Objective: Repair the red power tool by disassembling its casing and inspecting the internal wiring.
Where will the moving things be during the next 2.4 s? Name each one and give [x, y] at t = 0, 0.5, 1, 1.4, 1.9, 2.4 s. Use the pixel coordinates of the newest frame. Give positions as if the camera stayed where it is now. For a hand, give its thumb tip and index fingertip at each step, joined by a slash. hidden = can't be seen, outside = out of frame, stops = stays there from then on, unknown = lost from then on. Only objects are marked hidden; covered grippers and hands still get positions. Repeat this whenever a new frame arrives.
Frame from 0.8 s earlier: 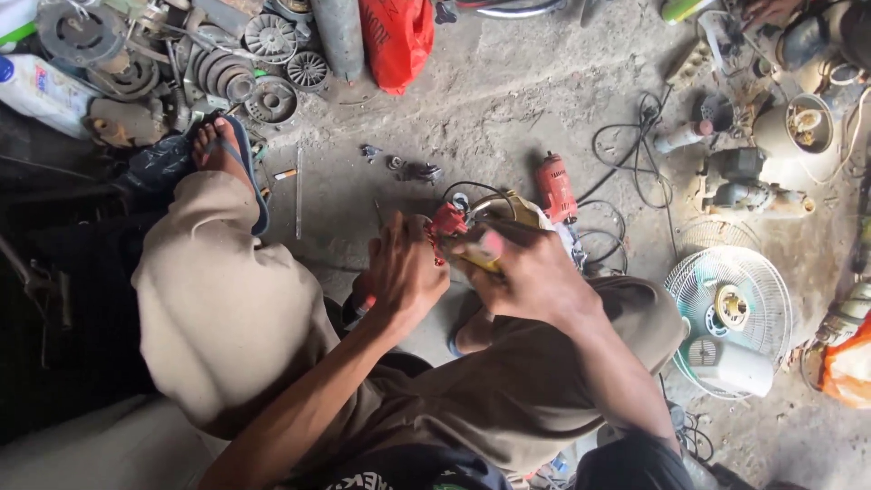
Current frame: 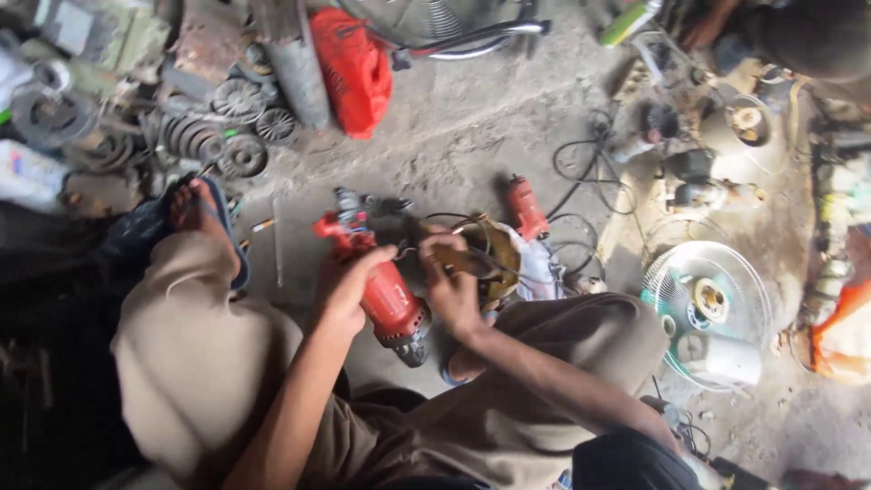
red power tool with opened casing: [378, 286] [406, 259] [382, 283] [380, 310] [380, 304] [370, 293]
yellow-handled paintbrush: [460, 257] [481, 233] [479, 232] [456, 292] [427, 288] [429, 284]
left hand: [394, 250]/[377, 247] [424, 260]/[408, 230] [409, 294]/[392, 273] [412, 308]/[404, 288] [409, 297]/[395, 280] [394, 302]/[384, 278]
right hand: [425, 241]/[424, 238] [451, 223]/[452, 219] [436, 229]/[444, 222] [417, 308]/[440, 320] [402, 289]/[424, 308] [417, 293]/[417, 302]

